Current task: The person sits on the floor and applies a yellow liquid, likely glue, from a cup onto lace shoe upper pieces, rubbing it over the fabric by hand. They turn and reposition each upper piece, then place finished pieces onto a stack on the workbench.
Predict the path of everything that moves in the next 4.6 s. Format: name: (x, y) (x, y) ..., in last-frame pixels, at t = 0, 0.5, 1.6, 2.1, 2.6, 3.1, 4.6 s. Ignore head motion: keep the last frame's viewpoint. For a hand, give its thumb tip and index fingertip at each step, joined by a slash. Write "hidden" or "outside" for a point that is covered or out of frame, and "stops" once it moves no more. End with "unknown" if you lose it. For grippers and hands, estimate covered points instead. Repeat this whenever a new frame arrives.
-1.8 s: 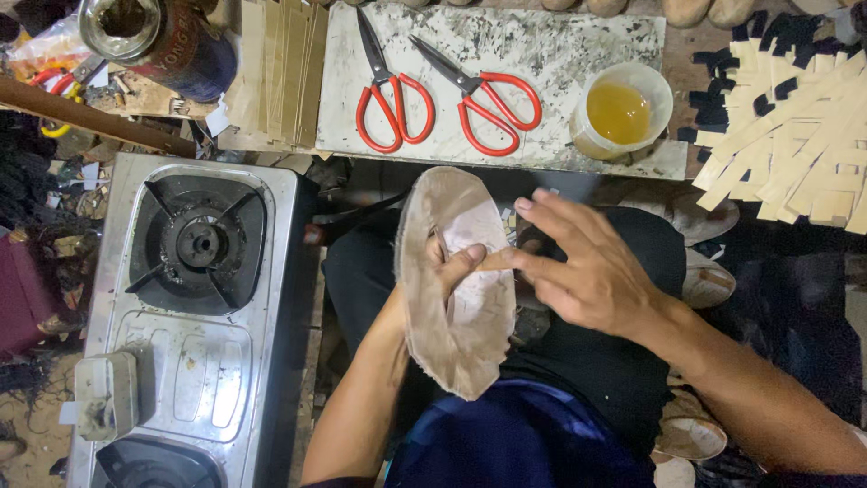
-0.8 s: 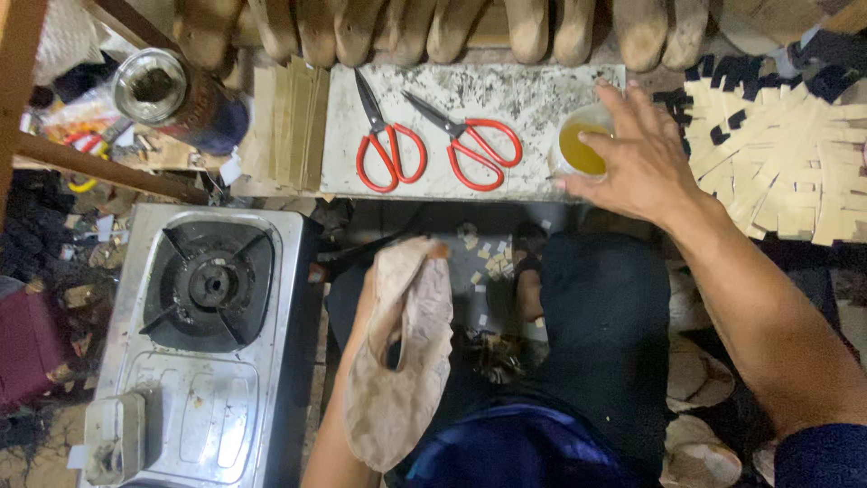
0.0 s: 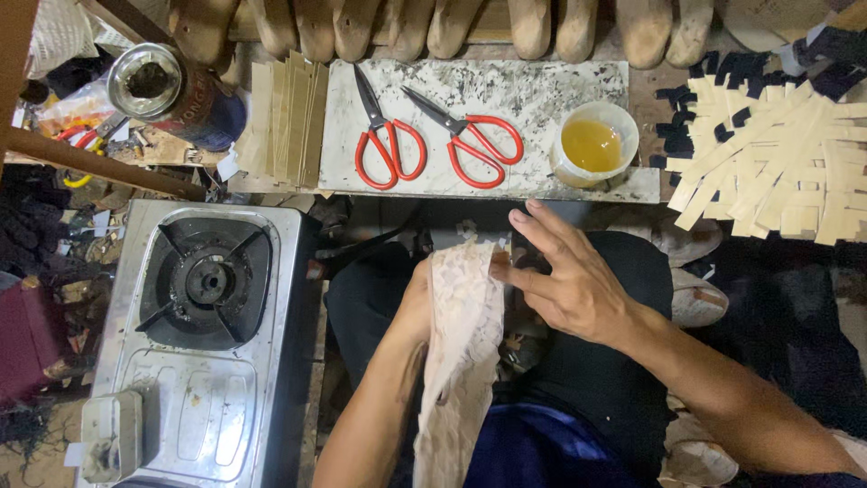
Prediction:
beige lace shoe upper with brown heel tab: (458, 355) (456, 325) (468, 331) (467, 321) (468, 325) (449, 313) (452, 309)
left hand: (474, 277)/(485, 261) (416, 236)/(422, 221) (461, 248)/(473, 232) (467, 244)/(478, 228) (462, 254)/(476, 239) (442, 242)/(448, 221) (474, 274)/(499, 275)
right hand: (527, 293)/(493, 273) (568, 213)/(559, 190) (530, 272)/(496, 259) (515, 278)/(505, 247) (529, 284)/(501, 265) (523, 289)/(508, 261) (531, 290)/(505, 277)

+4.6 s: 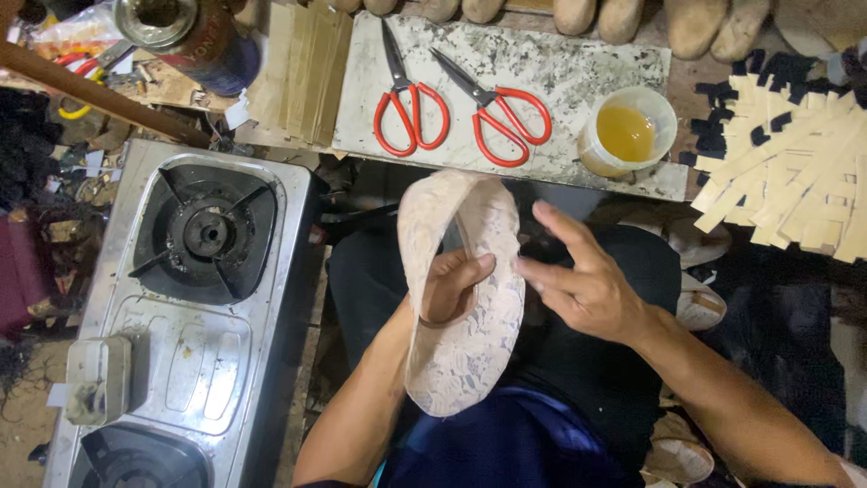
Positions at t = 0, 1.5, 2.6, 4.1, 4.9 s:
beige lace shoe upper with brown heel tab: (459, 291) (445, 257) (456, 279) (453, 259) (438, 260)
left hand: (486, 258)/(510, 262) (491, 245)/(514, 245) (502, 274)/(524, 277) (503, 230)/(522, 240) (503, 247)/(518, 248)
right hand: (543, 281)/(519, 265) (605, 205)/(618, 198) (546, 270)/(529, 257) (604, 196)/(616, 183) (602, 195)/(604, 168)

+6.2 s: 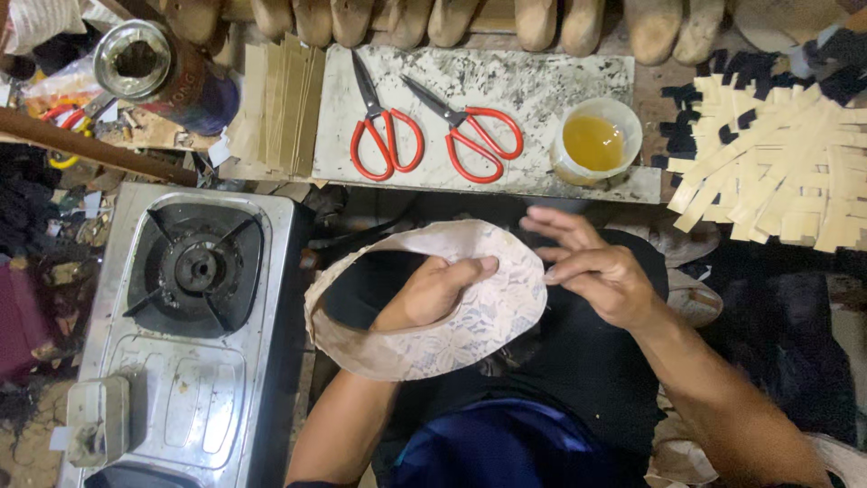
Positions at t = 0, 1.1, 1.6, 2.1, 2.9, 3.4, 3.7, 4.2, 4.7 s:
beige lace shoe upper with brown heel tab: (431, 298) (452, 324) (452, 316) (455, 316) (451, 321) (447, 292) (449, 294) (472, 304) (471, 294)
left hand: (495, 267)/(516, 263) (490, 253)/(497, 256) (478, 250)/(497, 251) (489, 263)/(505, 230) (487, 272)/(502, 229) (446, 244)/(462, 226) (458, 246)/(467, 219) (492, 252)/(508, 232) (483, 238)/(492, 213)
right hand: (554, 278)/(541, 272) (535, 281)/(539, 235) (569, 186)/(593, 156) (539, 268)/(527, 243) (554, 266)/(534, 259) (571, 190)/(590, 153) (578, 182)/(605, 160) (539, 265)/(517, 246) (551, 267)/(525, 257)

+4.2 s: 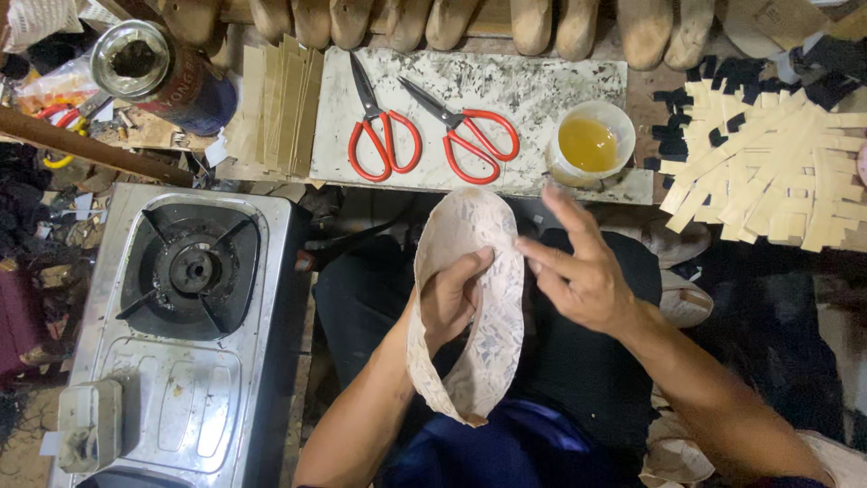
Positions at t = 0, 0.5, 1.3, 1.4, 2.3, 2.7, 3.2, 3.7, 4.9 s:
beige lace shoe upper with brown heel tab: (467, 304) (465, 294) (462, 278) (456, 278) (453, 275) (448, 256) (449, 262) (442, 243) (457, 226)
left hand: (487, 252)/(502, 232) (478, 238)/(486, 214) (483, 259)/(485, 272) (479, 255)/(473, 272) (482, 256)/(484, 277) (470, 239)/(474, 257) (475, 265)/(485, 269) (468, 255)/(484, 253) (485, 253)/(498, 253)
right hand: (533, 265)/(512, 246) (544, 267)/(519, 257) (558, 185)/(583, 141) (568, 181)/(592, 156) (538, 281)/(511, 273) (527, 288)/(519, 255) (557, 184)/(576, 145) (559, 233)/(567, 214) (531, 302)/(511, 299)

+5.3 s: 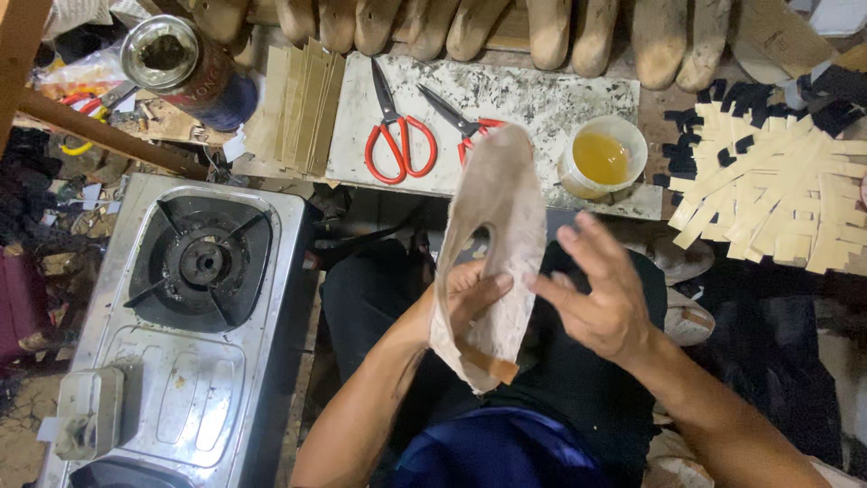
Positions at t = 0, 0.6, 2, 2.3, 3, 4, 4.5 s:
beige lace shoe upper with brown heel tab: (489, 258) (421, 261) outside outside outside stops
stack of beige lace shoe uppers: hidden outside outside outside outside (468, 35) (483, 62)
left hand: (506, 280)/(528, 281) (481, 259)/(494, 261) (428, 207)/(417, 171) (417, 204)/(411, 168) (439, 201)/(437, 163) (478, 185)/(470, 156) (474, 189)/(462, 157)
right hand: (554, 277)/(531, 276) (517, 354)/(547, 288) outside outside outside (471, 173)/(479, 106) (633, 269)/(593, 210)

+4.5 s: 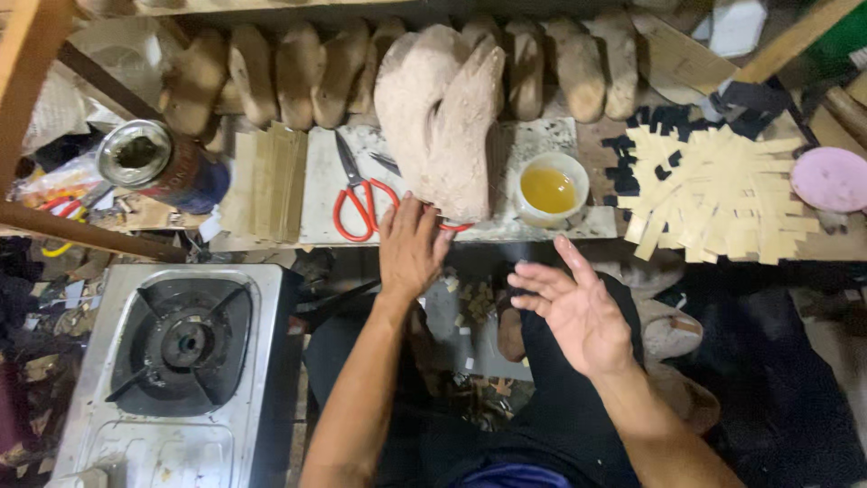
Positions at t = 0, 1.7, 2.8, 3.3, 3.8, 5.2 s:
stack of beige lace shoe uppers: (438, 122) (404, 138) (379, 139) (373, 142) (378, 147) (380, 145)
left hand: (449, 233)/(433, 205) (434, 230)/(419, 185) (409, 225)/(384, 175) (415, 221)/(379, 174) (412, 236)/(387, 189) (290, 178)/(287, 167)
right hand: (600, 283)/(556, 235) (816, 348)/outside unknown

